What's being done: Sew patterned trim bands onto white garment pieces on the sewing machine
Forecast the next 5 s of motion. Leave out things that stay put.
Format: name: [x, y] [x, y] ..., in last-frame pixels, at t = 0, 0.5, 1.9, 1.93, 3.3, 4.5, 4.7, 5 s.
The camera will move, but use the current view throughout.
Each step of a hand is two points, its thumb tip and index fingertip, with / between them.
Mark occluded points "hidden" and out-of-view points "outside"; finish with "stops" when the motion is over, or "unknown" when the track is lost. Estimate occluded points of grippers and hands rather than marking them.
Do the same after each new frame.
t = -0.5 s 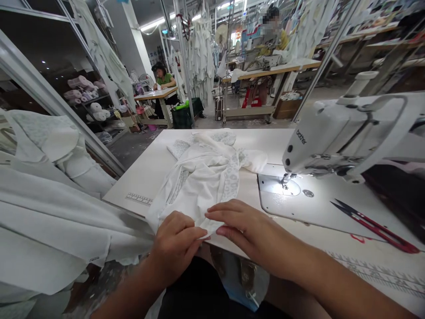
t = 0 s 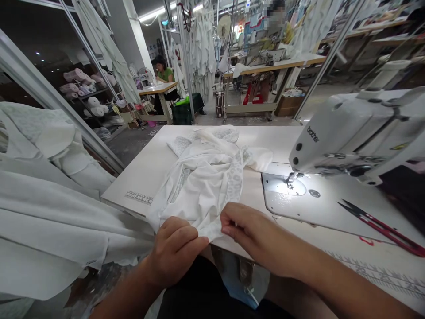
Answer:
left hand: [198, 240]/[207, 241] [199, 245]/[207, 244] [197, 224]/[198, 216] [197, 224]/[200, 220] [216, 234]/[214, 243] [212, 230]/[214, 241] [209, 229]/[212, 239] [216, 238]/[215, 238]
right hand: [226, 223]/[230, 234] [217, 229]/[219, 241] [219, 213]/[223, 226] [219, 213]/[223, 226] [224, 232]/[221, 227] [226, 233]/[226, 230] [228, 232]/[227, 229] [224, 235]/[224, 231]

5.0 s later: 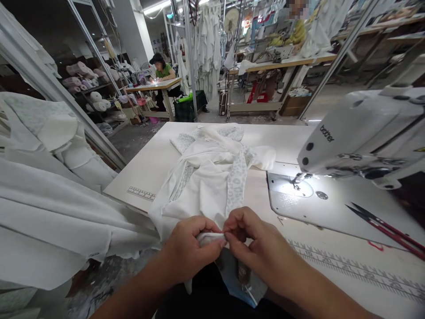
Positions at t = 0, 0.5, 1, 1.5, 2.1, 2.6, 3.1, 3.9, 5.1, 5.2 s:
left hand: [220, 238]/[219, 237] [218, 242]/[216, 243] [209, 246]/[213, 249] [211, 246]/[215, 252] [217, 239]/[218, 245] [221, 238]/[222, 247] [222, 238]/[220, 248] [223, 238]/[221, 248] [225, 238]/[229, 244] [225, 238]/[229, 244]
right hand: [230, 235]/[229, 231] [236, 233]/[227, 220] [232, 243]/[224, 245] [240, 242]/[236, 251] [233, 233]/[227, 242] [233, 238]/[219, 222] [232, 236]/[227, 224] [233, 237]/[233, 233] [236, 237]/[231, 245] [239, 235]/[235, 244]

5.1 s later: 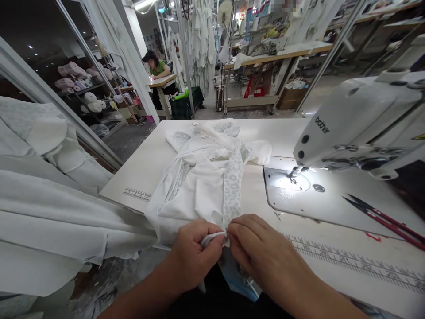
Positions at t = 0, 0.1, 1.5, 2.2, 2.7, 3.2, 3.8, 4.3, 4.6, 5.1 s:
left hand: [221, 236]/[225, 242] [221, 236]/[224, 242] [209, 225]/[212, 234] [218, 229]/[220, 239] [203, 219]/[203, 229] [211, 224]/[213, 235] [202, 219]/[204, 228] [217, 225]/[221, 236] [213, 224]/[213, 236] [206, 221]/[209, 231]
right hand: [231, 235]/[226, 243] [234, 232]/[230, 242] [250, 228]/[248, 236] [240, 229]/[238, 241] [251, 213]/[254, 224] [226, 224]/[221, 236] [250, 212]/[247, 219] [230, 229]/[217, 225] [240, 234]/[244, 245] [264, 220]/[259, 229]

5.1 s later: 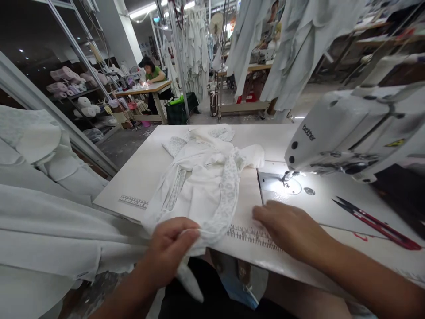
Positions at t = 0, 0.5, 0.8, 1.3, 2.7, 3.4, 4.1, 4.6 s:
left hand: [205, 227]/[208, 237] [215, 228]/[218, 237] [216, 228]/[219, 237] [200, 222]/[202, 233] [207, 242]/[214, 249] [211, 245]/[214, 257] [212, 243]/[215, 256] [210, 241]/[215, 255]
right hand: [261, 224]/[257, 233] [240, 236]/[225, 232] [235, 245]/[227, 253] [273, 221]/[273, 232] [248, 240]/[231, 233] [231, 238]/[225, 223] [227, 239]/[226, 225] [232, 235]/[230, 227]

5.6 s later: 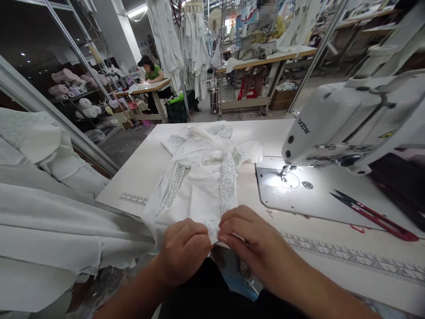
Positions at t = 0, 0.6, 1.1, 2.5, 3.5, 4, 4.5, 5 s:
left hand: [207, 236]/[206, 250] [188, 220]/[185, 225] [185, 213]/[186, 225] [210, 220]/[215, 226] [215, 222]/[219, 228] stops
right hand: [228, 232]/[224, 241] [248, 216]/[257, 229] [213, 200]/[224, 209] [219, 220]/[203, 201] [226, 224]/[218, 217] [235, 220]/[227, 212] [233, 222]/[228, 227] [227, 231]/[215, 224]

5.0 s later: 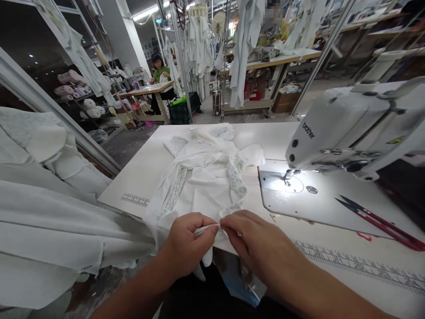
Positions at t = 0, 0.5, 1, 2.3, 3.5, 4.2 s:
left hand: [215, 226]/[220, 230] [214, 226]/[218, 229] [216, 227]/[222, 232] [209, 228]/[213, 232] [178, 207]/[181, 207] [207, 223]/[214, 223]
right hand: [228, 235]/[216, 227] [242, 222]/[236, 221] [232, 235]/[223, 244] [242, 222]/[243, 236] [247, 203]/[239, 212] [247, 227]/[236, 225]

